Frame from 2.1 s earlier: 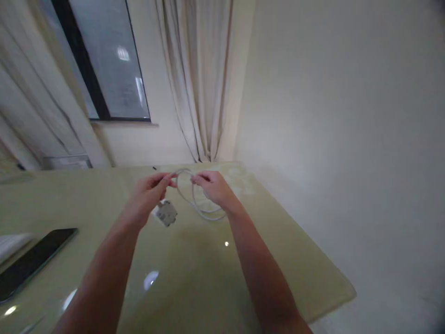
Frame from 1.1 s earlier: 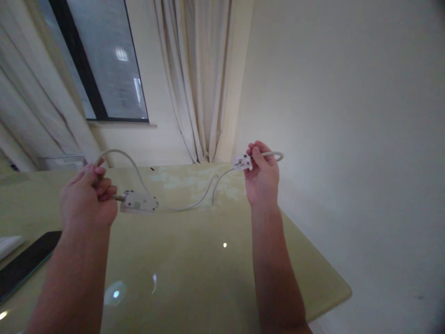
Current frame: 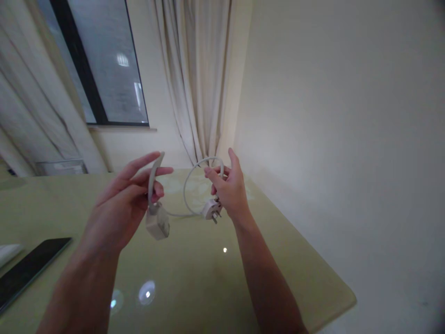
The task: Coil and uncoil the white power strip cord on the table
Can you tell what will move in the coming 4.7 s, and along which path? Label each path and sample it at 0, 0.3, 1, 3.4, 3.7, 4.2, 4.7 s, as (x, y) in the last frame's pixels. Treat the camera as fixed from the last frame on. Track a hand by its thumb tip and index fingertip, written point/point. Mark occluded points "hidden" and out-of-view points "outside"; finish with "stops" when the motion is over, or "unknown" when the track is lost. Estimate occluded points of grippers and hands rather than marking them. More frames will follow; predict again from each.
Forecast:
white power strip with cord: (158, 223) (162, 235) (225, 251) (168, 230) (170, 247) (303, 183) (252, 161)
left hand: (155, 185)/(159, 159) (157, 179)/(157, 162) (195, 190)/(197, 189) (151, 164)/(156, 172) (159, 168)/(158, 173) (103, 170)/(99, 184) (138, 164)/(148, 170)
right hand: (206, 165)/(216, 152) (223, 167)/(209, 150) (202, 167)/(201, 186) (178, 207)/(176, 203) (176, 210)/(160, 205) (270, 184)/(264, 191) (262, 165)/(256, 176)

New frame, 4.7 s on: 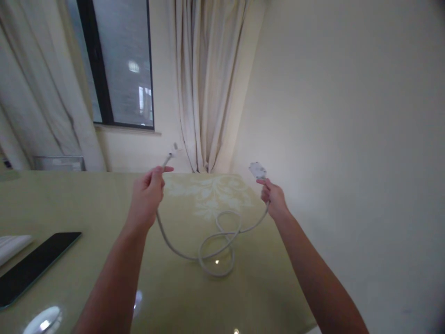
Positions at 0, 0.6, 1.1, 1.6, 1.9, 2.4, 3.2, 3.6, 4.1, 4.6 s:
white power strip with cord: (258, 171) (189, 157) (183, 175) (150, 173) (166, 175) (181, 194) (150, 170) (146, 172) (131, 181) (121, 202)
left hand: (163, 166)/(168, 172) (211, 187)/(205, 189) (218, 189)/(212, 187) (181, 174)/(179, 176) (196, 186)/(194, 188) (197, 189)/(193, 188) (185, 185)/(179, 186) (185, 184)/(177, 181) (157, 171)/(162, 173) (139, 176)/(147, 182)
right hand: (264, 175)/(259, 184) (212, 174)/(198, 180) (216, 169)/(202, 190) (203, 180)/(182, 213) (207, 180)/(195, 195) (198, 188)/(196, 187) (186, 217)/(177, 217) (199, 217)/(193, 220) (212, 194)/(207, 194) (227, 176)/(227, 176)

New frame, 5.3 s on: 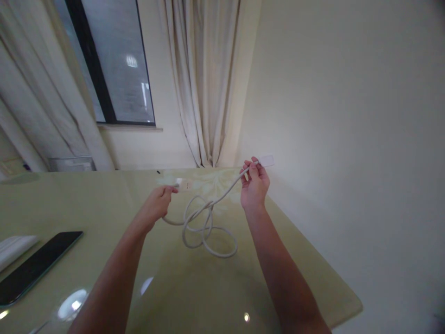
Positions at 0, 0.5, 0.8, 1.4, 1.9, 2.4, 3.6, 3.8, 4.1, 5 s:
white power strip with cord: (186, 186) (192, 211) (200, 214) (210, 211) (202, 211) (204, 208) (195, 208) (197, 212) (200, 207) (134, 204)
left hand: (171, 187)/(177, 193) (178, 199)/(174, 215) (190, 206)/(187, 221) (191, 214)/(194, 209) (185, 223)/(190, 222) unknown
right hand: (251, 163)/(254, 160) (247, 164)/(248, 159) (247, 163)/(246, 156) (240, 165)/(232, 156) (237, 167)/(229, 160) (231, 167)/(219, 170) (240, 236)/(239, 228) (237, 229)/(239, 220) (225, 219)/(224, 209) (262, 201)/(263, 199)

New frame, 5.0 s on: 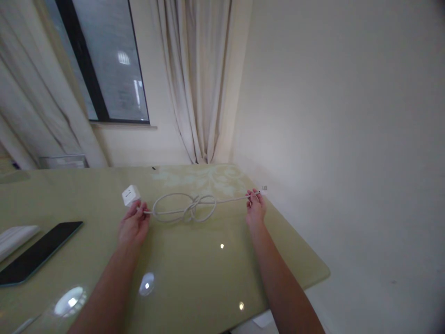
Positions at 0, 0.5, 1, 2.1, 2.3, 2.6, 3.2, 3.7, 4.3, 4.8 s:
white power strip with cord: (131, 195) (168, 199) (170, 200) (164, 204) (165, 204) (160, 201) (150, 201) (139, 192) stops
left hand: (145, 209)/(140, 202) (164, 213)/(166, 207) (180, 217)/(180, 210) (184, 220)/(177, 203) (185, 220)/(176, 205) (183, 213)/(178, 203) (194, 220)/(194, 209) (145, 220)/(158, 207) (178, 221)/(185, 218) (173, 216)/(172, 219)
right hand: (251, 192)/(252, 190) (218, 204)/(219, 193) (189, 199)/(183, 191) (167, 200)/(165, 197) (171, 200)/(167, 196) (192, 211)/(190, 201) (204, 208)/(202, 203) (204, 211)/(201, 208) (200, 212)/(198, 213) (199, 212)/(197, 213)

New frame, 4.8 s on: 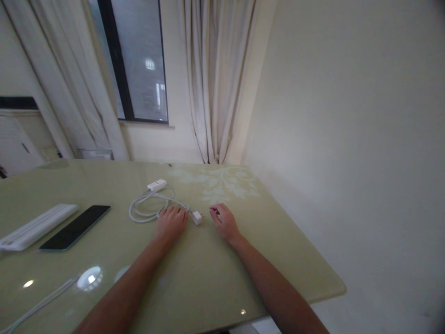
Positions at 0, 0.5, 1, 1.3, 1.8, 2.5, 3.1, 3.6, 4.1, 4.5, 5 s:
white power strip with cord: (157, 186) (157, 186) (157, 186) (156, 188) (158, 188) (169, 192) (172, 194) (169, 195) (188, 207) (187, 203) (184, 196)
left hand: (186, 211)/(184, 214) (186, 213)/(193, 205) (166, 213)/(166, 206) (175, 216)/(183, 212) (178, 207)/(180, 202) (210, 207)/(215, 206) (207, 199)/(208, 193) (205, 179)/(204, 185) (200, 191)/(196, 195) (197, 172)/(200, 178) (189, 175)/(185, 172)
right hand: (210, 210)/(208, 210) (209, 211)/(207, 211) (212, 209)/(209, 209) (209, 208)/(208, 206) (200, 225)/(204, 207) (231, 197)/(231, 201) (226, 198)/(228, 200) (235, 187)/(235, 186) (212, 164)/(220, 161) (196, 185)/(202, 187) (204, 181)/(201, 180)

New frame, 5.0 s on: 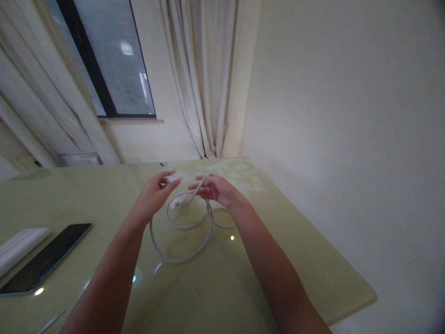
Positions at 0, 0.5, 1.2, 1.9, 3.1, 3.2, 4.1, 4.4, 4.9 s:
white power strip with cord: (179, 203) (183, 222) (187, 204) (160, 217) (163, 215) (159, 218) (146, 215) (150, 220) (186, 207)
left hand: (181, 178)/(177, 174) (182, 170)/(174, 147) (182, 210)/(193, 203) (161, 197)/(162, 197) unknown
right hand: (200, 183)/(196, 181) (166, 210)/(173, 212) (226, 147)/(217, 151) (236, 141)/(228, 145) (268, 132)/(253, 141) (268, 132)/(252, 143) (328, 148)/(310, 151) (299, 145)/(276, 143) (202, 173)/(203, 172)

